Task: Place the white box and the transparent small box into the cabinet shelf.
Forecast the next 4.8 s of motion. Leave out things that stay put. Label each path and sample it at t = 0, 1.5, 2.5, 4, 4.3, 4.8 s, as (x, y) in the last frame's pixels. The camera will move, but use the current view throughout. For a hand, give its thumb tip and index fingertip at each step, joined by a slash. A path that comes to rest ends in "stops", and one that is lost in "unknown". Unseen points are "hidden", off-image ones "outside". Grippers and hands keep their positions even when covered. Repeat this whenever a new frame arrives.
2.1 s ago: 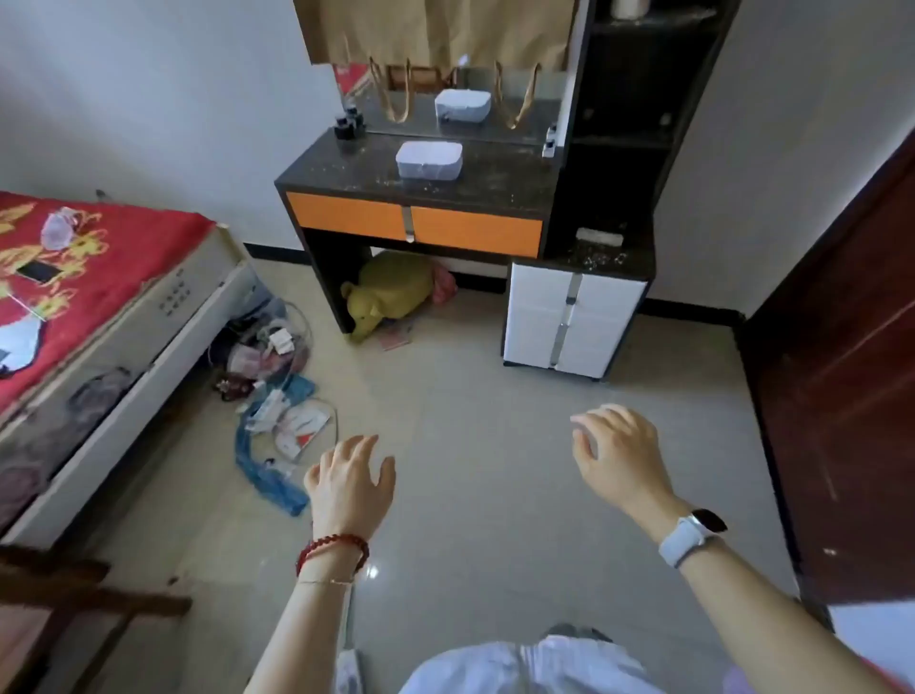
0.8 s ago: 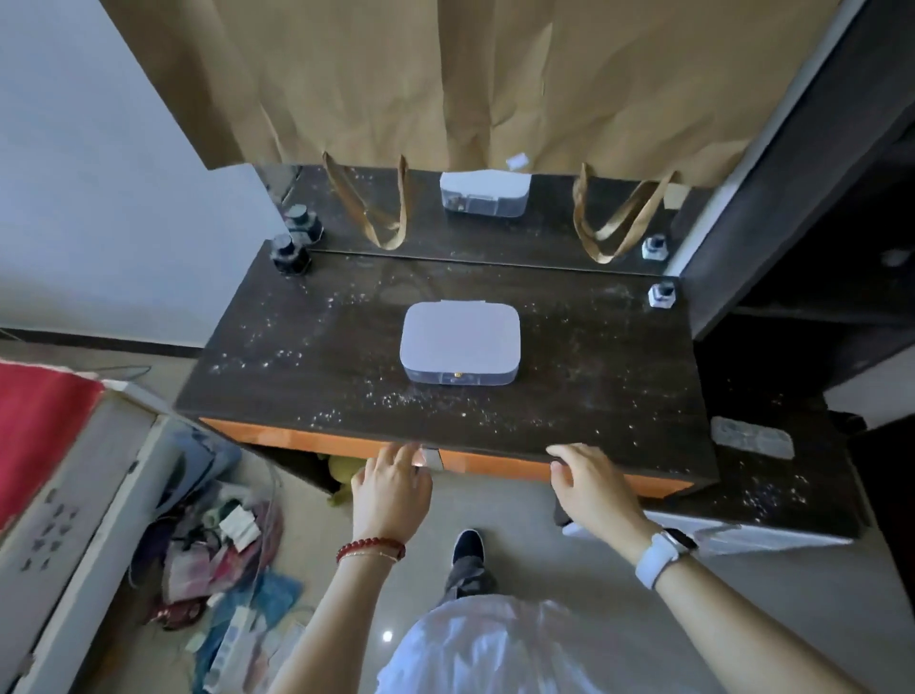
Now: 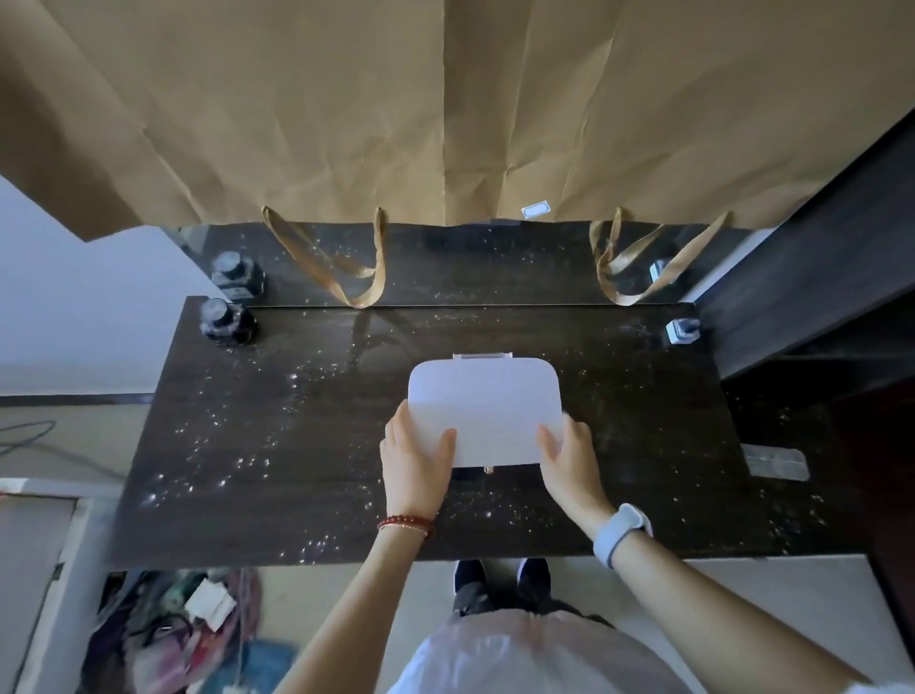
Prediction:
white-lidded storage box: (483, 411) (895, 325) (890, 300) stops
small flat transparent box: (775, 462) (775, 462) (769, 459) (852, 428) (913, 329) (870, 277)
small clear bottle with black cap: (683, 331) (683, 331) (683, 331) (699, 356) (725, 381) (753, 387)
left hand: (448, 430)/(409, 399) (898, 353)/(824, 311) (756, 446)/(708, 421) (712, 364)/(696, 346) (739, 391)/(726, 371) (768, 397)/(755, 371)
right hand: (541, 424)/(547, 416) outside (780, 480)/(770, 444) (845, 447)/(858, 412) (910, 354)/outside (886, 299)/(849, 266)

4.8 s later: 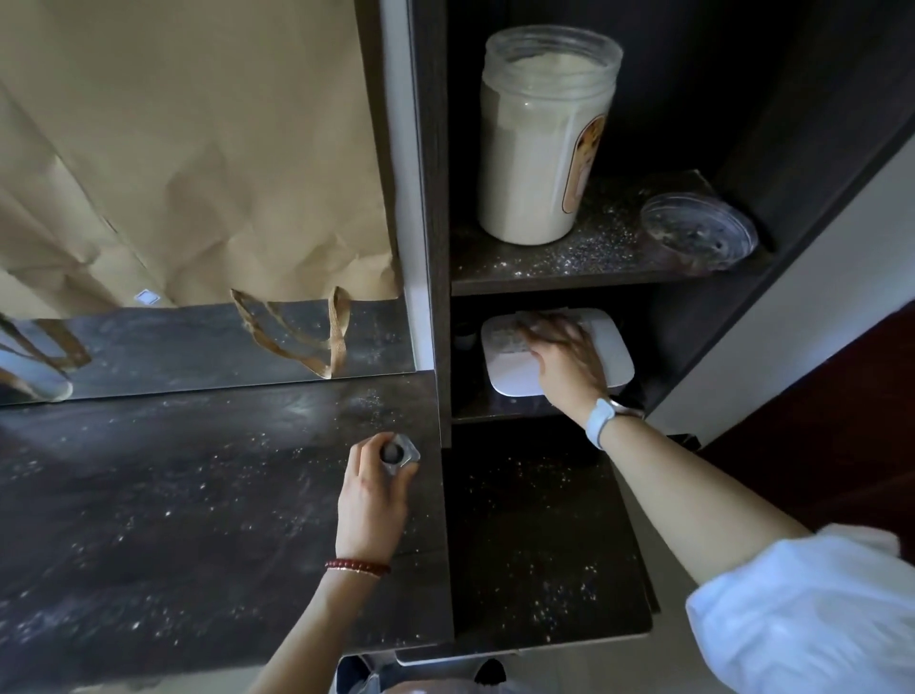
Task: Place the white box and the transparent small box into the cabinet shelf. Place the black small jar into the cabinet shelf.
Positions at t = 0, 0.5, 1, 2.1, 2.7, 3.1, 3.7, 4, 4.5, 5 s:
small clear bottle with black cap: (397, 454) (540, 372) (532, 352) hidden hidden hidden hidden hidden (532, 355) (532, 355)
small black jar: hidden hidden hidden outside outside outside (20, 480) (225, 470) (558, 469) (586, 347)
left hand: (411, 464)/(395, 437) (550, 380)/(535, 355) (538, 364)/(522, 338) (87, 656)/(62, 623) outside outside outside (84, 461)/(93, 436) (455, 411)/(427, 352) (444, 379)/(424, 324)
right hand: (546, 354)/(515, 325) (585, 394)/(586, 357) (577, 409)/(585, 355) (249, 571)/(258, 551) outside outside outside/(14, 442) (181, 496)/(222, 433) (523, 481)/(574, 428) (563, 357)/(613, 325)

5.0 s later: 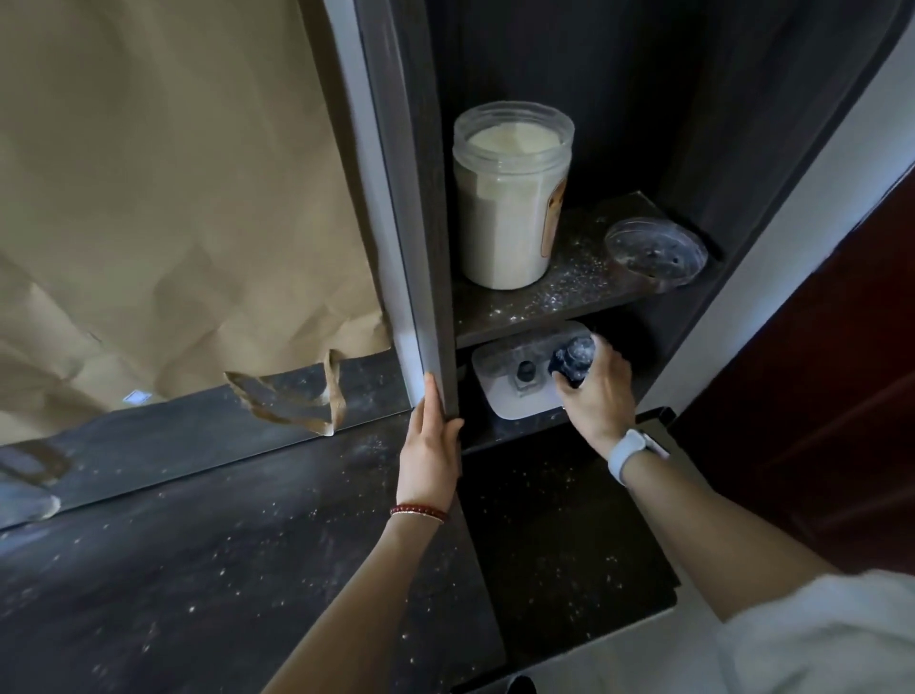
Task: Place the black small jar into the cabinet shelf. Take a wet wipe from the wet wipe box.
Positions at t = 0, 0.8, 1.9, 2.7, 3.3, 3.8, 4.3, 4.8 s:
left hand: (453, 418)/(424, 370) (483, 579)/(473, 539) unknown
right hand: (556, 373)/(594, 335) (628, 618)/(620, 601) unknown

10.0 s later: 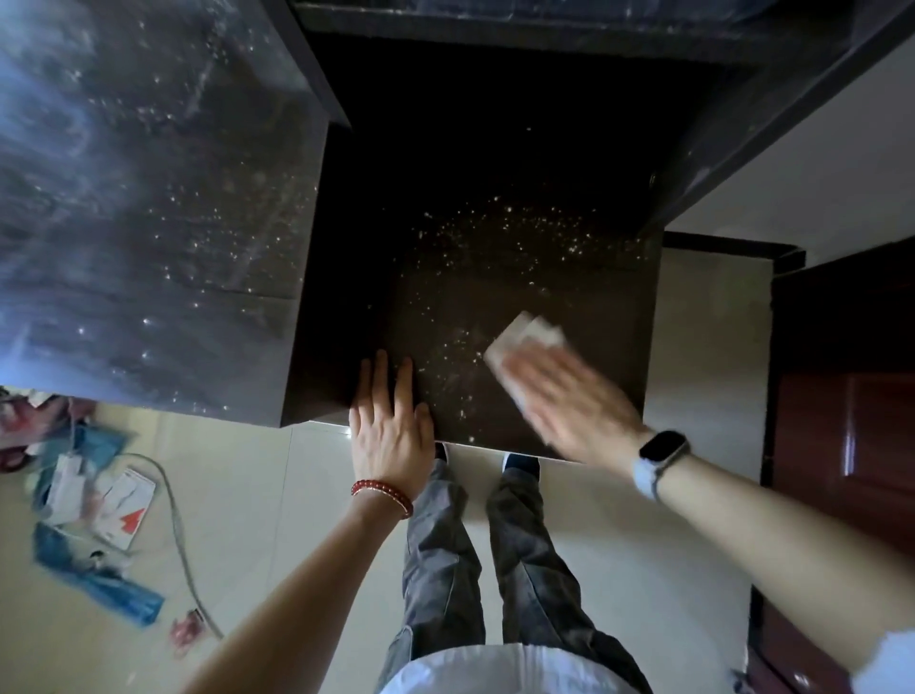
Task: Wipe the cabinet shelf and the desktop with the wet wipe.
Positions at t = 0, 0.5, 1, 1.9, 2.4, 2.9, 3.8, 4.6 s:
white wet wipe: (523, 351) (598, 257) (598, 208) (590, 169) (587, 143) (475, 162) (408, 222) (402, 358)
left hand: (420, 404)/(401, 366) (433, 356)/(408, 317) (433, 349)/(409, 315) (429, 352)/(406, 314) (430, 350)/(405, 313) (430, 350)/(407, 315) (407, 408)/(395, 375) (350, 466)/(338, 427)
right hand: (524, 397)/(505, 353) (572, 293)/(579, 242) (562, 229)/(589, 185) (562, 184)/(586, 141) (550, 153)/(575, 124) (455, 195)/(452, 159) (391, 265)/(387, 205) (389, 413)/(366, 375)

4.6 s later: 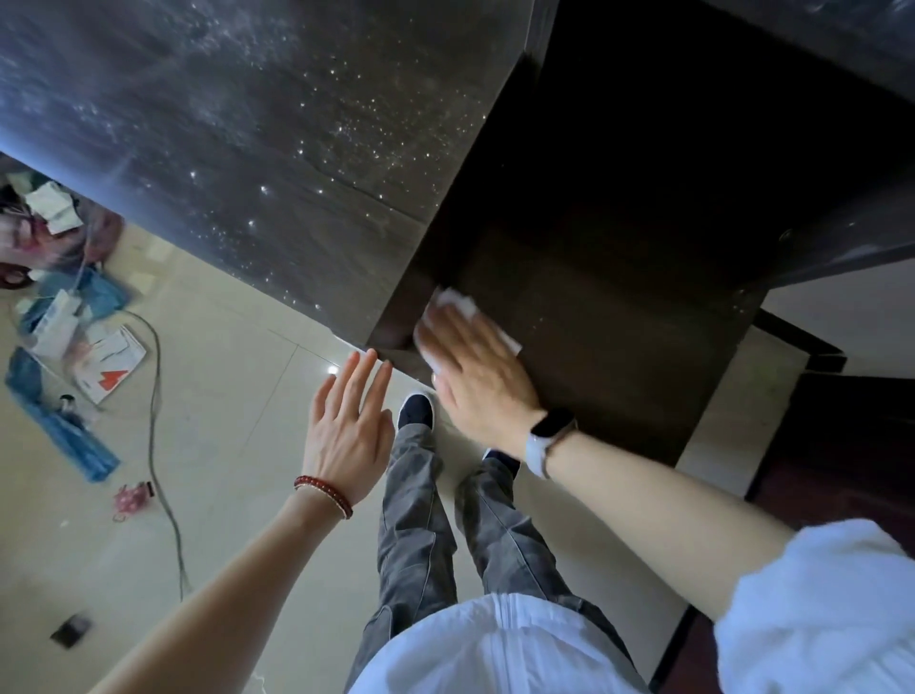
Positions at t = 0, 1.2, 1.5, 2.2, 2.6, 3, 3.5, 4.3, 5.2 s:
white wet wipe: (469, 321) (517, 383) (506, 384) (653, 396) (740, 309) (738, 316) (721, 309) (723, 257) (677, 233)
left hand: (383, 406)/(380, 365) (359, 431)/(373, 381) (365, 412)/(365, 350) (485, 425)/(500, 374) (534, 415)/(540, 352) (530, 419)/(536, 357) (537, 411)/(541, 348) (534, 416)/(541, 353) (544, 411)/(538, 354)
right hand: (438, 370)/(426, 325) (493, 422)/(501, 374) (473, 420)/(489, 366) (614, 421)/(636, 378) (697, 320)/(752, 287) (704, 340)/(735, 290) (679, 326)/(728, 276) (701, 284)/(710, 233) (693, 255)/(677, 247)

